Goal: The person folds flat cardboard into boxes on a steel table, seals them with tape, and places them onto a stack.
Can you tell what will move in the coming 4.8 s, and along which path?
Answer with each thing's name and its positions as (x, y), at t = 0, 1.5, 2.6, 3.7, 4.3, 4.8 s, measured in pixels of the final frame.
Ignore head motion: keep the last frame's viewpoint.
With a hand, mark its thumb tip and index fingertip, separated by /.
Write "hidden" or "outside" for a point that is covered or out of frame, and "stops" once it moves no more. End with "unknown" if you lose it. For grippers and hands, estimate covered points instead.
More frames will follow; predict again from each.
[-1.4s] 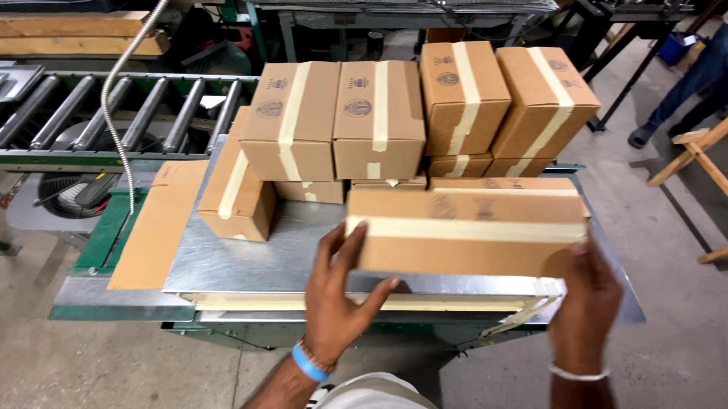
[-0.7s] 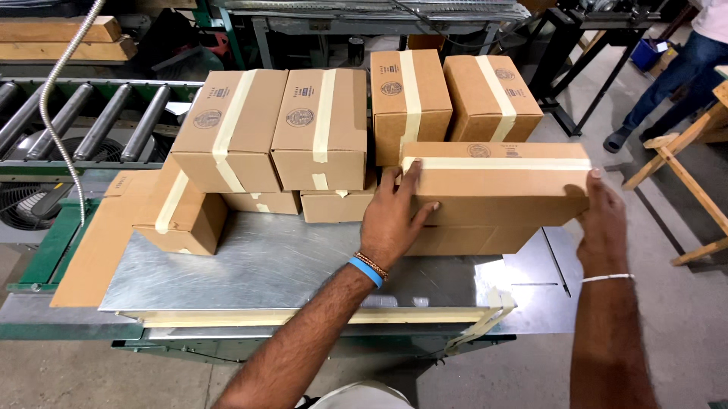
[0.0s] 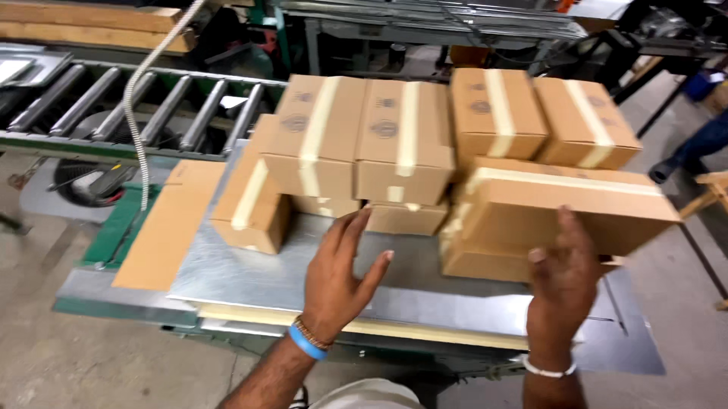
foldable cardboard box: (168, 225) (147, 226) (352, 327) (363, 269) stops
left hand: (389, 250)/(370, 208) (84, 241)/(83, 242) (173, 282)/(233, 268) (291, 251)/(276, 206) (294, 254)/(285, 221) (306, 307)/(313, 245)
right hand: (536, 253)/(576, 216) (294, 273)/(305, 248) (455, 358)/(435, 344) (442, 290)/(430, 257) (426, 267)/(469, 230) (428, 265)/(436, 252)

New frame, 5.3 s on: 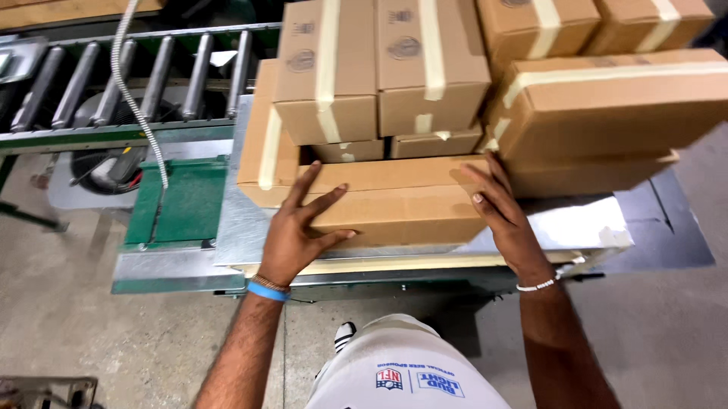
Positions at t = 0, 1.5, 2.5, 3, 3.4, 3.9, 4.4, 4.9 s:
strip of masking tape: hidden (583, 274) (580, 320) (426, 314) (402, 259) (407, 215) (419, 165) (417, 158)
left hand: (355, 236)/(349, 184) (349, 236)/(342, 189) (349, 230)/(343, 185) (353, 228)/(344, 183) (358, 231)/(350, 182) (375, 220)/(357, 180) (434, 197)/(403, 158) (414, 196)/(396, 166)
right hand: (474, 197)/(462, 167) (624, 252)/(618, 250) (630, 321)/(624, 318) (476, 356)/(469, 359) (402, 180)/(401, 179) (416, 144)/(419, 137) (412, 157)/(448, 103) (423, 152)/(475, 107)

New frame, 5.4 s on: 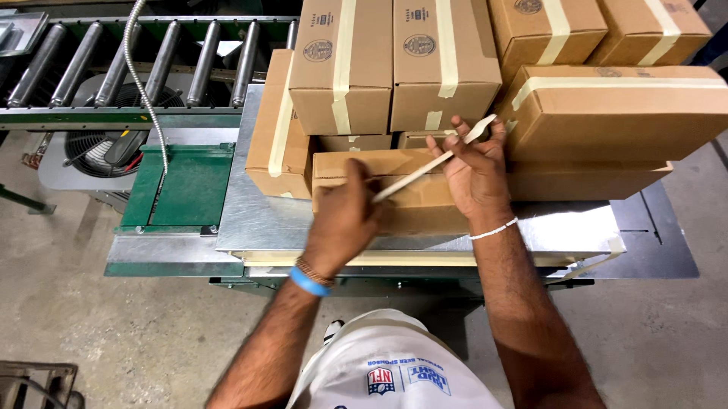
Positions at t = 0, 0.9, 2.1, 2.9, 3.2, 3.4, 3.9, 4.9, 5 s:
strip of masking tape: (419, 173) (386, 167) (399, 166) (417, 163) (426, 160) (421, 169) (411, 174) stops
left hand: (388, 210)/(375, 179) (309, 189)/(305, 187) (314, 175)/(314, 180) (344, 187)/(338, 156) (342, 193)/(338, 162) (343, 192)/(338, 163) (341, 191)/(333, 167) stops
right hand: (451, 142)/(489, 121) (458, 140)/(505, 121) (476, 144)/(512, 126) (503, 136)/(550, 126) (515, 145)/(571, 141) (524, 153)/(559, 156) (517, 165)/(540, 169) (520, 168)/(534, 167) (528, 158)/(542, 160)

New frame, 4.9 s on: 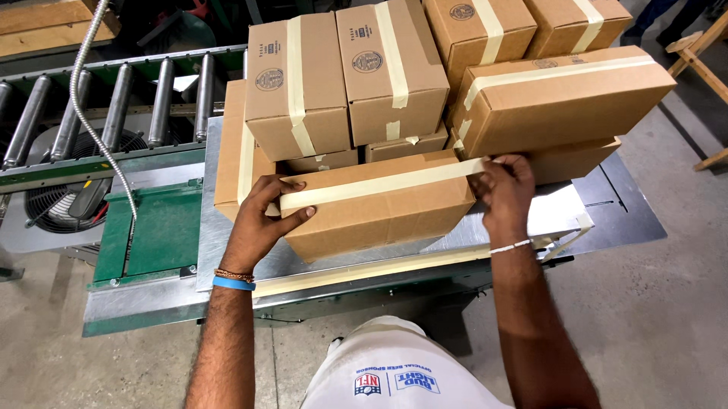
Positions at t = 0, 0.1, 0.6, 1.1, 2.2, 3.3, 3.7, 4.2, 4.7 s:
foldable cardboard box: (377, 204) (377, 204) (376, 205) (378, 206) (376, 204) (376, 204) (379, 236) (387, 227) (380, 221)
strip of masking tape: (380, 185) (381, 181) (382, 185) (380, 189) (375, 186) (374, 189) (381, 248) hidden hidden
left hand: (313, 212)/(301, 191) (313, 212)/(301, 190) (314, 213)/(302, 191) (314, 213)/(302, 191) (417, 217)/(393, 175) (323, 223)/(288, 185) (264, 266)/(283, 252) (277, 265)/(284, 245) (323, 265)/(307, 236)
right hand: (484, 162)/(497, 160) (489, 152)/(502, 152) (494, 154)/(504, 160) (486, 164)/(494, 170) (461, 180)/(464, 184) (480, 185)/(468, 194) (517, 205)/(480, 209) (493, 232)/(494, 203) (451, 250)/(471, 204)

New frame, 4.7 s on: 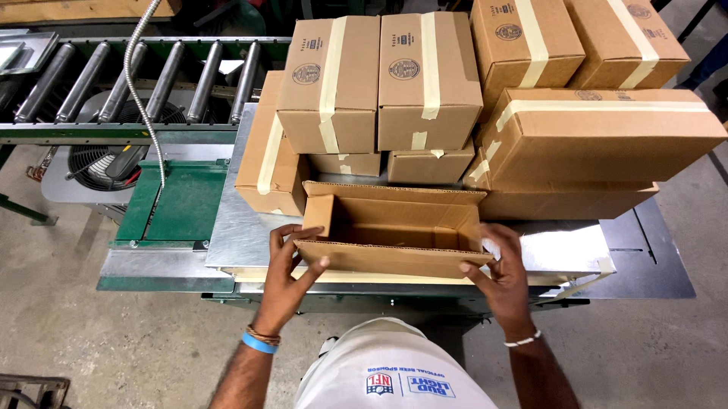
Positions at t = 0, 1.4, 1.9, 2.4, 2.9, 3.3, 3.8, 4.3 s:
strip of masking tape: (578, 287) (578, 287) (578, 287) (594, 293) (596, 295) stops
left hand: (329, 261)/(318, 229) (367, 262)/(344, 210) (360, 262)/(343, 210) (351, 256)/(337, 209) stops
right hand: (460, 268)/(488, 226) (456, 223)/(460, 207) (632, 276)/(640, 262) (609, 269)/(603, 253) (607, 270)/(603, 255) (607, 272)/(605, 254) (609, 274)/(611, 264) (614, 272)/(613, 260)

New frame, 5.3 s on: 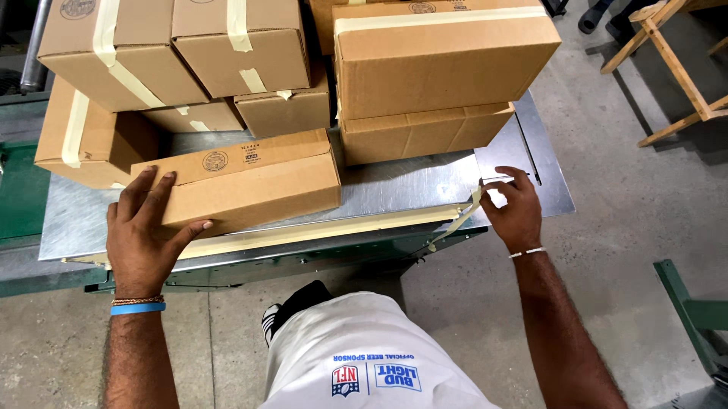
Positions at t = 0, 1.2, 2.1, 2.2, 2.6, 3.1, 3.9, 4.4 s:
strip of masking tape: (457, 222) (458, 222) (454, 234) (463, 243) (468, 307) (200, 274) (183, 187) (210, 139)
left hand: (206, 223)/(170, 174) (208, 224)/(171, 174) (206, 222)/(171, 174) (206, 223)/(169, 174) (207, 220)/(170, 176) (211, 215)/(171, 172) (195, 190)/(186, 164) (256, 170)/(241, 150)
right hand: (483, 193)/(484, 190) (479, 212)/(490, 202) (492, 237)/(493, 235) (492, 256)/(492, 252) (506, 303)/(505, 293) (268, 245)/(278, 237) (257, 125)/(262, 101) (249, 140)/(286, 83)

